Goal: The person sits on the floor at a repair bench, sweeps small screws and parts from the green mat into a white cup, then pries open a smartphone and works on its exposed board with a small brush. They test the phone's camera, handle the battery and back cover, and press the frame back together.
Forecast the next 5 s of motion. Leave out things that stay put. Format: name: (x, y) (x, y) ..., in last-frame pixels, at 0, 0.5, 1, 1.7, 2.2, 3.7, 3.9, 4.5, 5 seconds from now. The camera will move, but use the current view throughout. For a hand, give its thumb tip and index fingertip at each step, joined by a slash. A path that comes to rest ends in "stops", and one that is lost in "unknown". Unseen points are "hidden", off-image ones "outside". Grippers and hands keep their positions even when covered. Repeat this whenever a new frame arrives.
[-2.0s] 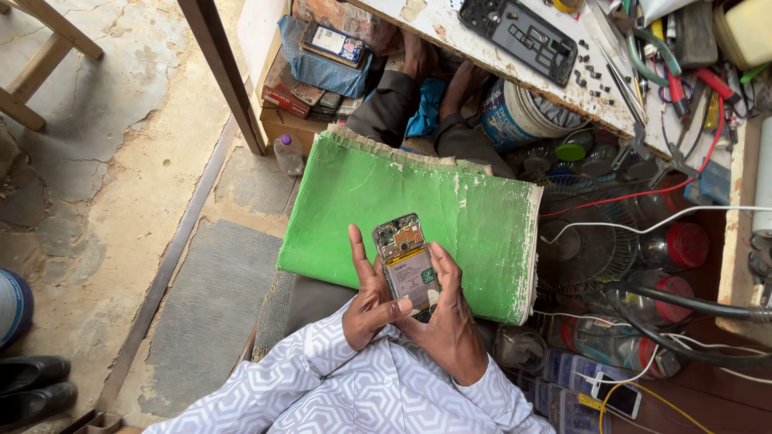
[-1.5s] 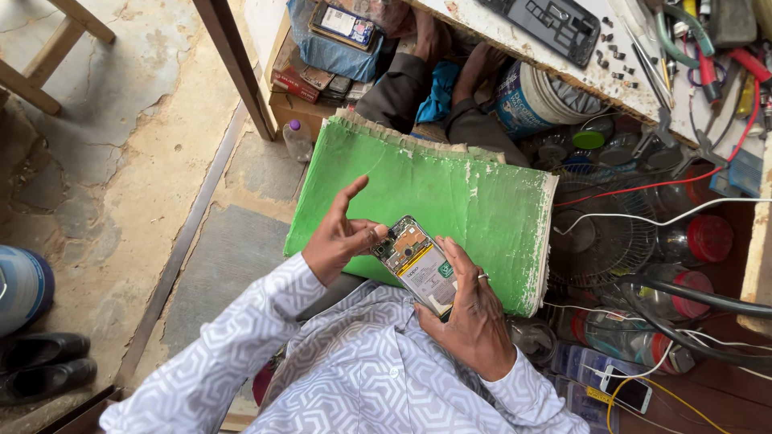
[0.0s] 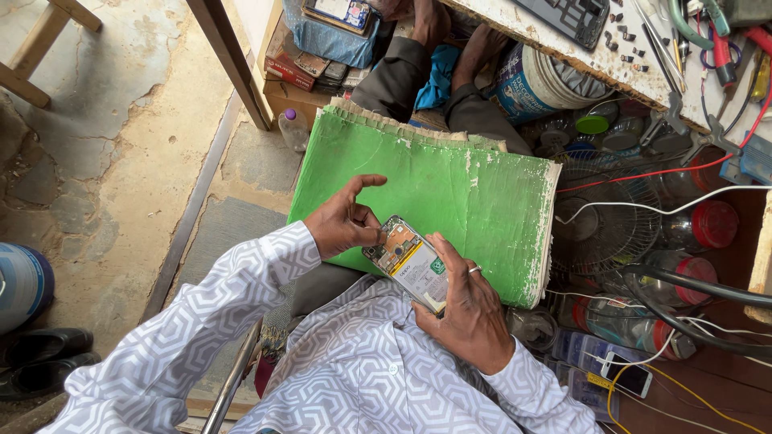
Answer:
smartphone with exposed battery and board: (413, 266) (425, 281) (427, 286) (428, 290) (425, 286) (424, 281) (422, 285) (420, 253) (412, 242)
left hand: (379, 241)/(384, 183) (378, 256)/(403, 226) (373, 257)/(388, 251) (388, 256)/(388, 255) (378, 252)/(390, 246) (388, 250)/(434, 198) (396, 269)/(426, 241) (406, 235)/(418, 227) (401, 207)/(419, 199)
right hand: (416, 308)/(443, 233) (432, 332)/(461, 231) (435, 336)/(457, 232) (441, 341)/(461, 232) (436, 344)/(463, 231) (422, 344)/(469, 242) (431, 349)/(456, 265) (445, 306)/(437, 272) (444, 271)/(436, 257)

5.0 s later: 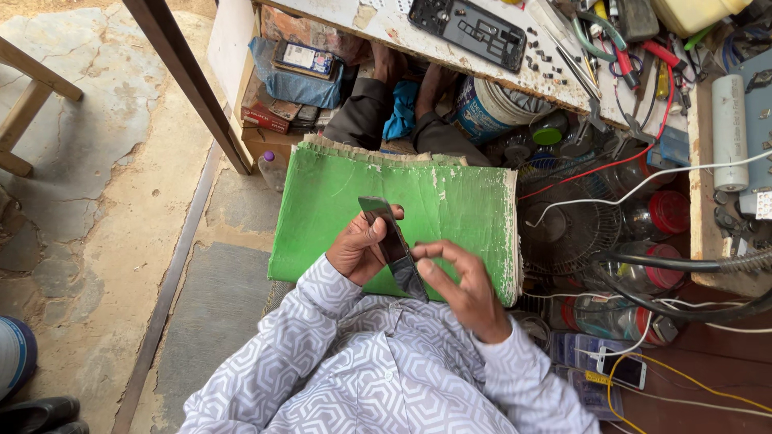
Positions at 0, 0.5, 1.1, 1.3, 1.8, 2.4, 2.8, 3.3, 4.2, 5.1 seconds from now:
smartphone with exposed battery and board: (393, 248) (389, 244) (391, 245) (391, 244) (394, 245) (388, 231) (400, 228) (388, 231) (389, 233) (392, 221)
left hand: (380, 220)/(394, 212) (382, 217)/(393, 209) (387, 216)/(395, 206) (388, 217)/(396, 206) (391, 219)/(398, 209) (388, 203)/(387, 193) (359, 197)/(393, 196) (346, 207)/(404, 204) (347, 210)/(408, 207) (350, 196)/(415, 197)
right hand: (422, 267)/(415, 258) (417, 248)/(417, 248) (419, 249)/(420, 249) (419, 249)/(420, 249) (423, 250)/(425, 249) (412, 300)/(424, 230) (415, 289)/(431, 227) (397, 292)/(420, 234) (431, 286)/(436, 217) (398, 313)/(396, 260)

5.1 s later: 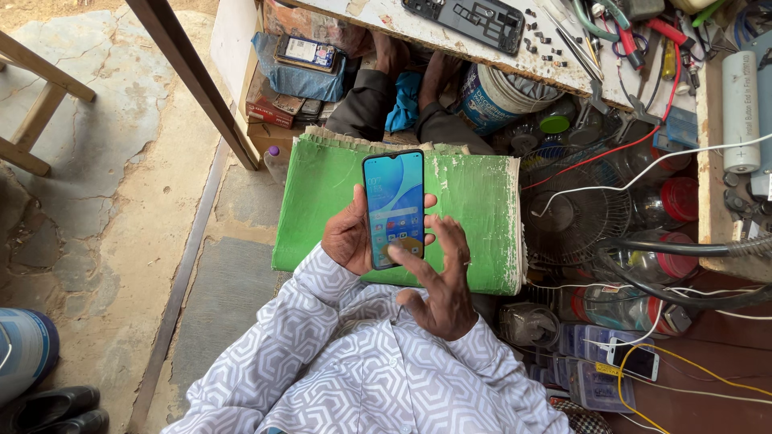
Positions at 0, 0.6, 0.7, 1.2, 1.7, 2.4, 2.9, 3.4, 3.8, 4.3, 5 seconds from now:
smartphone with exposed battery and board: (394, 209) (399, 206) (399, 208) (401, 207) (433, 185) (507, 139) (604, 63) (584, 62) (536, 34) (524, 28) (513, 76)
left hand: (353, 185)/(417, 185) (358, 180)/(424, 180) (358, 179)/(425, 182) (360, 179)/(427, 180) (390, 145)/(470, 163) (459, 71)/(557, 115) outside/(686, 17) outside/(665, 22) outside outside outside/(566, 54)
right hand: (402, 296)/(399, 246) (427, 285)/(435, 237) (434, 291)/(442, 243) (426, 297)/(431, 255) (467, 298)/(473, 259) (506, 287)/(529, 230) (548, 248)/(600, 165) (541, 242)/(588, 163) (487, 281)/(505, 221) (430, 301)/(425, 258) (604, 194)/(611, 141)

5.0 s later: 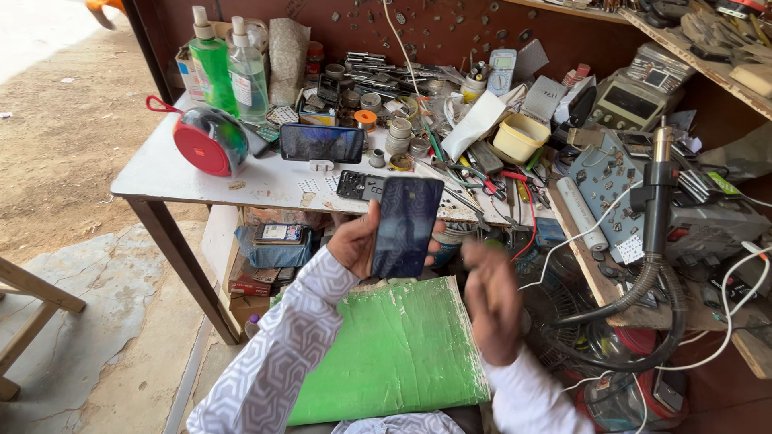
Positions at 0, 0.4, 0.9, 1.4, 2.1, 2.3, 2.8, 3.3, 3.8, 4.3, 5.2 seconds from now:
smartphone with exposed battery and board: (405, 228) (415, 244) (415, 243) (407, 228) (355, 138) (346, 149) (324, 193) (329, 217) (332, 202) (337, 188) (342, 198)
left hand: (372, 199)/(431, 212) (381, 216)/(440, 224) (381, 216)/(438, 225) (370, 198)/(431, 208) (306, 93)/(385, 99) (299, 103)/(380, 108) (274, 162)/(349, 157) (276, 196)/(343, 190) (276, 182)/(346, 169) (281, 161)/(352, 148) (290, 176)/(368, 179)
right hand: (472, 278)/(471, 249) (457, 169)/(428, 184) (443, 184)/(425, 190) (431, 166)/(413, 173) (364, 55)/(356, 66) (344, 66)/(338, 77) (312, 115)/(305, 125) (325, 143)/(312, 157) (332, 123)/(321, 132) (338, 100)/(324, 128) (398, 299)/(409, 258)

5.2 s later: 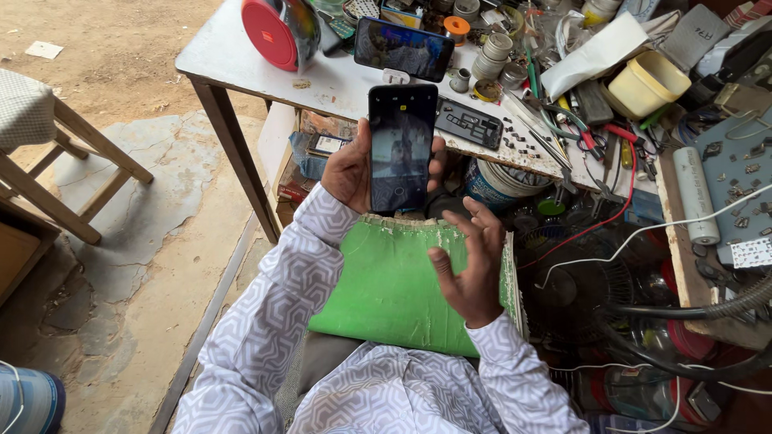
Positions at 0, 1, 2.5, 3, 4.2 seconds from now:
smartphone with exposed battery and board: (401, 148) (421, 161) (348, 219) (293, 238) (201, 231)
left hand: (358, 119)/(429, 134) (380, 126)/(452, 145) (310, 191)/(371, 196) (260, 214)/(313, 220) (184, 218)/(220, 212)
right hand: (431, 249)/(449, 215) (410, 289)/(425, 260) (343, 300)/(363, 273) (290, 317)/(302, 296) (268, 290)/(259, 303)

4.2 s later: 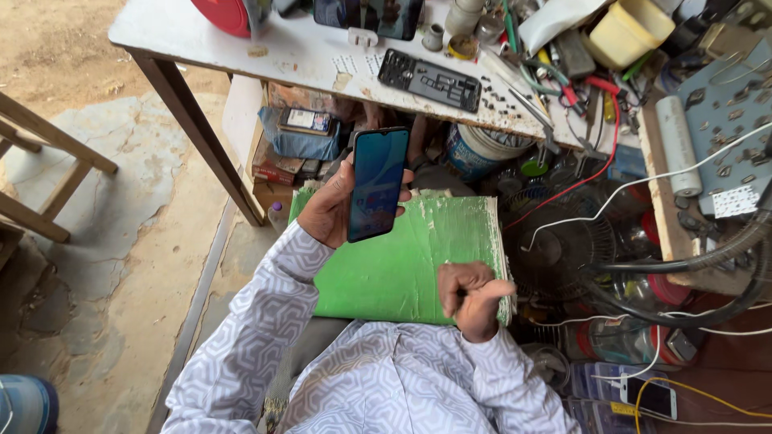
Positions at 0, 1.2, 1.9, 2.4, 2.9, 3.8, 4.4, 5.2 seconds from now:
smartphone with exposed battery and board: (378, 184) (511, 220) (534, 242) (513, 234) (499, 251) (443, 218) (484, 227) (513, 225)
folded green mat: (402, 257) (402, 257) (402, 257) (402, 257) (482, 241) (287, 314) (331, 330) (331, 330)
left hand: (356, 159)/(402, 149) (528, 234)/(488, 204) (533, 249)/(536, 196) (503, 244)/(521, 208) (480, 262)/(501, 221) (423, 235)/(448, 190) (460, 233)/(492, 199) (493, 226)/(528, 201)
right hand: (523, 286)/(466, 306) (524, 255)/(510, 220) (561, 246)/(510, 253) (581, 256)/(604, 247) (561, 259)/(542, 242) (347, 247)/(331, 219) (494, 264)/(496, 228) (541, 269)/(573, 239)

